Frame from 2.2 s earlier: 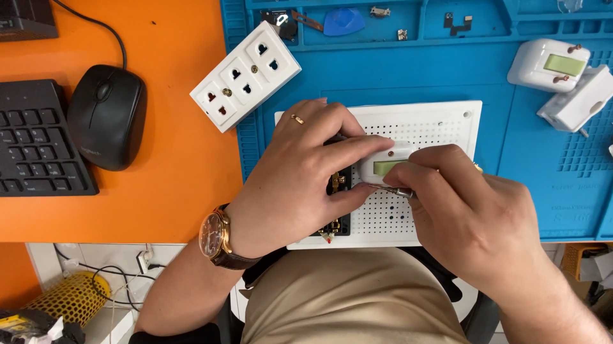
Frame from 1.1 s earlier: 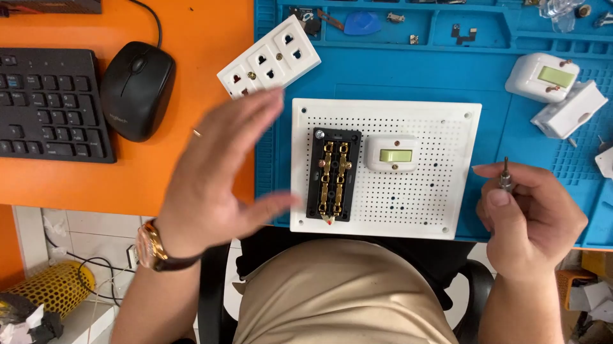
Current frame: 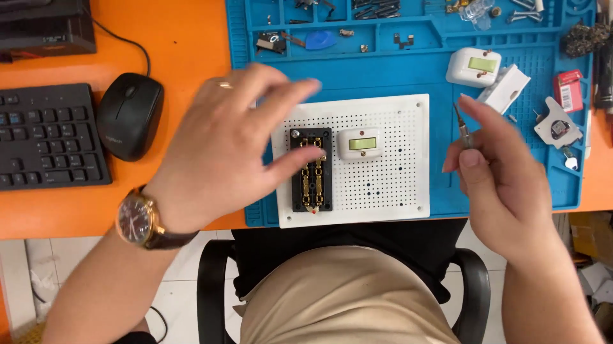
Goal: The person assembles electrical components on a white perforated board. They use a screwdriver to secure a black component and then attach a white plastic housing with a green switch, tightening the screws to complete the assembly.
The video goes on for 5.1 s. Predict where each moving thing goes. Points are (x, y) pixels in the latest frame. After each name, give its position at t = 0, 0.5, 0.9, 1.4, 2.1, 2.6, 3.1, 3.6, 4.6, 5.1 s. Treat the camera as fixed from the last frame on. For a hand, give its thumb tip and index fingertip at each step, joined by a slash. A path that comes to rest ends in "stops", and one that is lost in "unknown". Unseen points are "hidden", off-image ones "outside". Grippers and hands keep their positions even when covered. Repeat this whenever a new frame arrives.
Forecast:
metal precision screwdriver: (467, 140) (419, 153) (433, 167) (417, 160) (385, 152) (364, 147) stops
left hand: (319, 153)/(305, 86) (355, 165)/(359, 121) (358, 157)/(361, 123) (354, 155)/(354, 127) (356, 163)/(348, 136) (354, 158)/(352, 132) (353, 159)/(351, 134) (353, 158)/(345, 138) (353, 154)/(342, 138) (358, 160)/(351, 131)
right hand: (468, 154)/(463, 111) (418, 163)/(427, 145) (426, 171)/(422, 161) (403, 157)/(409, 147) (397, 135)/(420, 162) (402, 145)/(411, 152) (414, 160)/(401, 162) (422, 167)/(407, 171) (417, 157)/(401, 167) (376, 154)/(414, 156)

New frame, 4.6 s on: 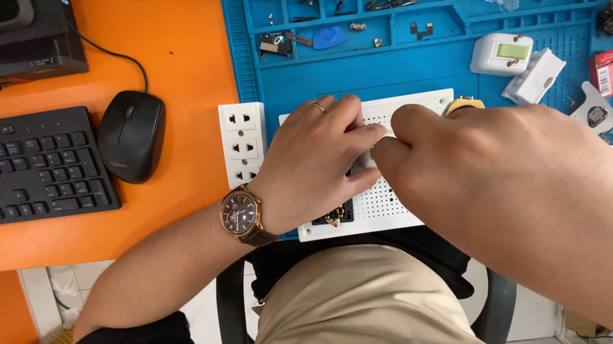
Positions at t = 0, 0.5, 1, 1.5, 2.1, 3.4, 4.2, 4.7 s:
metal precision screwdriver: (391, 163) (392, 162) (392, 162) (392, 162) (390, 162) (389, 163) (402, 159) (453, 172)
white switch housing with green rocker: (371, 153) (382, 151) (380, 152) (379, 151) (376, 154) (376, 158) (384, 152) (384, 150)
left hand: (377, 166)/(365, 150) (382, 172)/(373, 141) (381, 170)/(370, 145) (381, 171)/(372, 143) (380, 169)/(385, 155) (383, 168)/(380, 166) (378, 171)/(390, 149) (375, 167)/(394, 128)
right hand: (450, 168)/(433, 180) (404, 166)/(446, 166) (451, 160)/(438, 170) (405, 175)/(442, 166) (416, 161)/(429, 159) (424, 153)/(442, 166) (404, 165)/(450, 154) (436, 156)/(452, 149)

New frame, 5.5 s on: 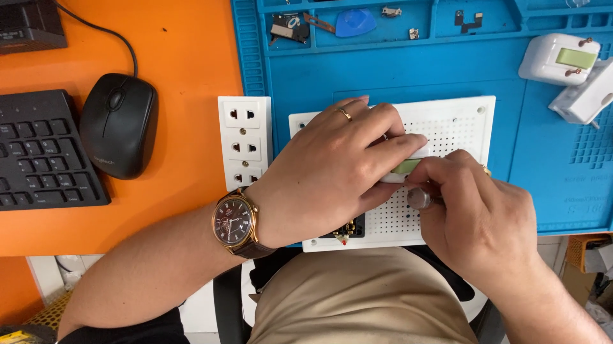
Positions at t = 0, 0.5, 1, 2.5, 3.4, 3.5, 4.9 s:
metal precision screwdriver: (421, 197) (459, 197) (522, 222) (490, 221) (475, 206) (470, 200) (425, 191)
left hand: (395, 183)/(415, 148) (398, 181)/(416, 148) (395, 176)/(411, 175) (403, 189)/(410, 183) (405, 190)/(414, 183) (405, 190)/(414, 184) (394, 180)/(425, 172)
right hand: (443, 181)/(429, 181) (446, 187)/(431, 178) (541, 224)/(505, 203) (450, 216)/(441, 201) (504, 181)/(482, 212) (473, 185)/(487, 214) (432, 190)/(478, 204)

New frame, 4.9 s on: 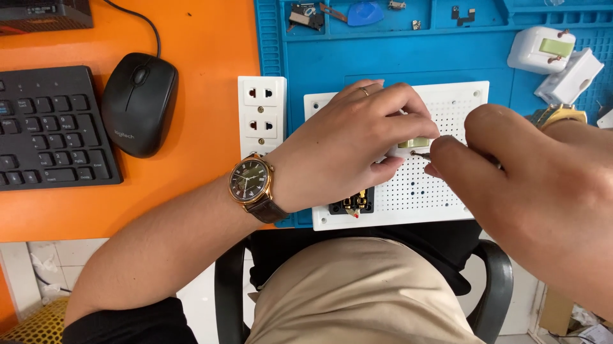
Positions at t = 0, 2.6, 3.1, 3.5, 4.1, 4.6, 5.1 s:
metal precision screwdriver: (427, 157) (419, 157) (438, 150) (436, 153) (432, 156) (418, 163) (436, 159)
left hand: (397, 152)/(427, 140) (394, 159)/(426, 138) (393, 160)/(417, 144) (389, 156)/(419, 142) (391, 159)/(413, 145) (393, 160)/(416, 145) (393, 164)/(415, 145)
right hand: (434, 155)/(475, 164) (422, 165)/(485, 149) (424, 160)/(497, 158) (420, 165)/(492, 166) (431, 159)/(478, 149) (426, 154)/(488, 165) (430, 159)/(484, 161)

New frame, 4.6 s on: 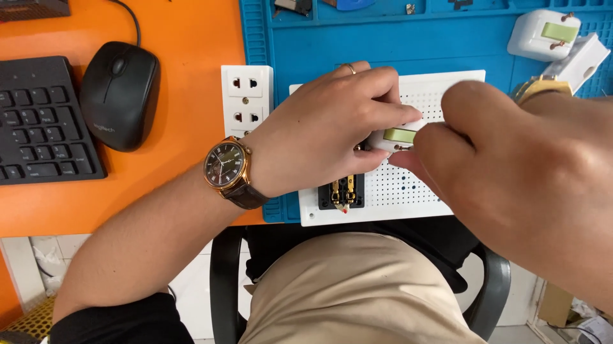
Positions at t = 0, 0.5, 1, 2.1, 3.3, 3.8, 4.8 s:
metal precision screwdriver: (408, 148) (428, 144) (434, 143) (437, 147) (429, 144) (399, 174) (395, 162)
left hand: (382, 146)/(406, 129) (383, 150)/(405, 129) (380, 142)/(399, 132) (389, 150)/(400, 123) (391, 146)/(401, 109) (387, 132)/(399, 111) (383, 139)/(396, 107)
right hand: (416, 139)/(480, 149) (421, 144)/(478, 145) (421, 149)/(471, 142) (430, 151)/(476, 151) (413, 141)/(420, 141) (429, 151)/(412, 150) (410, 125)/(421, 143)

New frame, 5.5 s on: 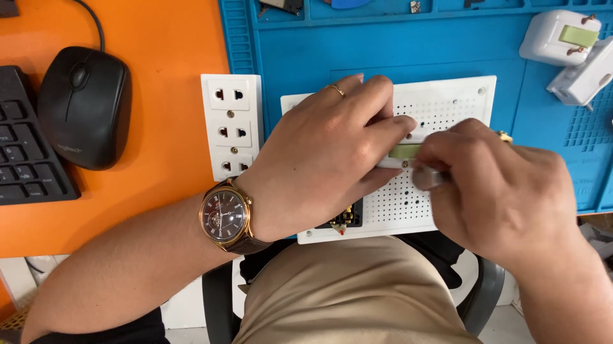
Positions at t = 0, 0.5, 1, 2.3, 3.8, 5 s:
metal precision screwdriver: (429, 178) (405, 182) (576, 186) (548, 196) (469, 186) (490, 184)
white switch housing with green rocker: (404, 150) (404, 149) (412, 154) (416, 143) (425, 144) (434, 131)
left hand: (397, 167)/(398, 128) (389, 166)/(386, 141) (404, 172)/(416, 132) (398, 146)/(412, 120) (392, 174)/(438, 101) (394, 160)/(441, 94)
right hand: (430, 157)/(434, 156) (435, 149)/(426, 165) (566, 177)/(544, 182) (521, 184)/(534, 186) (491, 174)/(449, 152) (496, 164)/(475, 163)

